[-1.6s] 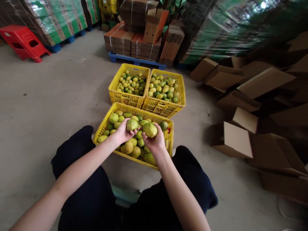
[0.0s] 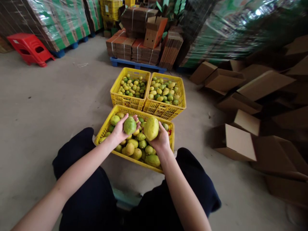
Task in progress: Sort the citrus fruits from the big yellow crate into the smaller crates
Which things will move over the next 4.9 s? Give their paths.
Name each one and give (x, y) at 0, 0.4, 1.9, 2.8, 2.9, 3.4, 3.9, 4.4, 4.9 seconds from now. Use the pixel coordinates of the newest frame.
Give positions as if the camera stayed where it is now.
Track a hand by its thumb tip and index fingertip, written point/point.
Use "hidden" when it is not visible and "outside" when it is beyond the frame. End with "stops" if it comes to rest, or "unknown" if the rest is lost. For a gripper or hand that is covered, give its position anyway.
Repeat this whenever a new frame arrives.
small green citrus: (129, 126) (125, 127) (132, 124) (128, 126) (130, 125) (138, 122) (127, 127) (127, 129) (129, 129)
left hand: (129, 114)/(135, 115) (125, 118)/(127, 118) (140, 130)/(134, 122) (126, 121)/(131, 121) (128, 120)/(133, 121) (134, 120)/(137, 114) (129, 114)/(132, 119) (130, 118)/(132, 121) (132, 117)/(135, 124)
right hand: (159, 119)/(150, 121) (155, 120)/(148, 124) (147, 135)/(151, 123) (156, 125)/(150, 124) (156, 124)/(150, 124) (164, 119)/(158, 120) (158, 120)/(151, 122) (157, 124)/(148, 124) (155, 123)/(147, 123)

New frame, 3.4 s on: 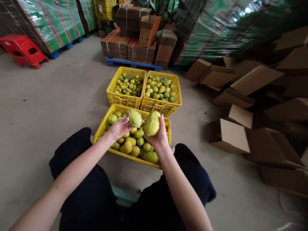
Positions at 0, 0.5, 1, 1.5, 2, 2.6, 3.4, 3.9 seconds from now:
large yellow-green citrus: (152, 123) (150, 128) (148, 128) (146, 127) (145, 134) (146, 125) stops
small green citrus: (134, 119) (123, 124) (124, 127) (125, 126) (124, 131) (129, 122) (129, 122) (126, 123)
left hand: (130, 118)/(133, 112) (125, 112)/(128, 116) (126, 116)/(128, 119) (128, 114)/(131, 121) (128, 119)/(132, 129) (125, 117)/(133, 117) (125, 116)/(132, 116) (126, 116)/(132, 115)
right hand: (159, 115)/(153, 116) (153, 117)/(146, 119) (153, 120)/(144, 121) (151, 120)/(143, 120) (149, 121)/(139, 123) (150, 121)/(142, 119) (149, 121)/(145, 120) (150, 120)/(144, 120)

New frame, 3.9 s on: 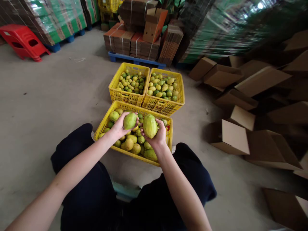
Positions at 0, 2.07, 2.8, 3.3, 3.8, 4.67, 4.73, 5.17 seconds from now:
large yellow-green citrus: (150, 126) (160, 144) (156, 107) (153, 86) stops
left hand: (130, 113)/(135, 112) (116, 138)/(118, 136) (116, 138)/(118, 135) (116, 138)/(116, 134) (116, 138)/(116, 134) (115, 138)/(114, 136) (115, 138)/(114, 135) (116, 136)/(114, 131)
right hand: (154, 118)/(148, 119) (162, 135)/(158, 137) unknown

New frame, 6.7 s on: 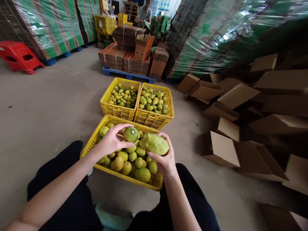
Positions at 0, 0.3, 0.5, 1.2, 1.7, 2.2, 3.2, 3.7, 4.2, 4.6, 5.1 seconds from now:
large elongated green citrus: (155, 144) (154, 144) (152, 145) (147, 140) (141, 140) (145, 145) (143, 149) (141, 151) (137, 152) (142, 146) (145, 141)
round green citrus with yellow patch: (130, 134) (135, 133) (137, 134) (126, 134) (125, 136) (121, 135) (118, 140) (118, 142) (118, 141) (121, 134) (127, 134)
left hand: (135, 145)/(134, 127) (140, 145)/(140, 126) (140, 145)/(140, 126) (128, 142)/(129, 124) (123, 124)/(130, 128) (123, 124)/(128, 127) (122, 131)/(124, 134) (124, 131)/(125, 137) (123, 130)/(125, 134) (119, 127)/(123, 127) (125, 128)/(133, 132)
right hand: (147, 153)/(157, 135) (148, 154)/(157, 136) (145, 150)/(158, 138) (137, 145)/(150, 133) (145, 133)/(141, 134) (150, 131)/(142, 136) (145, 136)/(139, 137) (141, 137)/(137, 138) (128, 148)/(134, 140) (147, 139)/(142, 136) (149, 134)/(141, 134)

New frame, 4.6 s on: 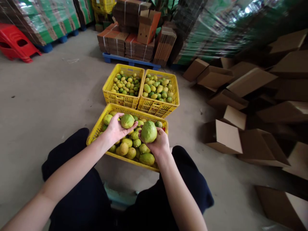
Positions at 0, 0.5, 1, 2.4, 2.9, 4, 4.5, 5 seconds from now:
large elongated green citrus: (149, 132) (152, 127) (152, 127) (153, 127) (156, 129) (148, 131) (153, 123) (154, 121)
round green citrus with yellow patch: (127, 121) (133, 121) (136, 118) (138, 121) (141, 122) (134, 123) (137, 120) (137, 115)
left hand: (125, 114)/(129, 114) (131, 114)/(139, 119) (137, 113)/(137, 114) (142, 129)/(143, 115) (138, 123)/(140, 114) (138, 112)/(140, 126) (145, 131)/(138, 112) (138, 119)/(136, 108)
right hand: (153, 125)/(148, 122) (156, 120)/(148, 121) (154, 120)/(151, 118) (147, 125)/(149, 120) (155, 123)/(155, 121) (152, 119)/(146, 123) (145, 129)/(158, 116) (151, 125)/(159, 116)

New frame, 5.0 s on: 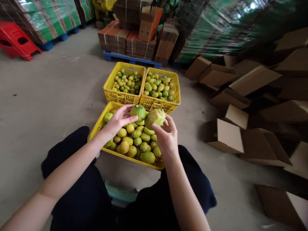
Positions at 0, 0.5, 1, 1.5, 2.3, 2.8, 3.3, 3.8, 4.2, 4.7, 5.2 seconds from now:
large elongated green citrus: (155, 119) (149, 124) (154, 123) (156, 122) (154, 123) (154, 123) (147, 131) (155, 127) (152, 129) (149, 129) (153, 129)
round green citrus with yellow patch: (138, 113) (136, 116) (136, 117) (138, 118) (138, 117) (137, 117) (133, 123) (135, 119) (130, 119) stops
left hand: (139, 117)/(137, 106) (136, 114)/(137, 111) (144, 127)/(141, 109) (143, 128)/(142, 109) (141, 127)/(142, 109) (142, 127)/(142, 108) (132, 116)/(139, 118) (142, 125)/(141, 113) (131, 110)/(135, 114) (130, 108)/(135, 112) (128, 108)/(137, 115)
right hand: (152, 123)/(160, 114) (152, 121)/(152, 118) (146, 124)/(155, 116) (146, 128)/(161, 115) (145, 128)/(159, 116) (146, 128)/(159, 116) (150, 118)/(147, 122) (150, 123)/(154, 118) (157, 117)/(154, 120) (151, 118)/(149, 120) (157, 117)/(152, 121)

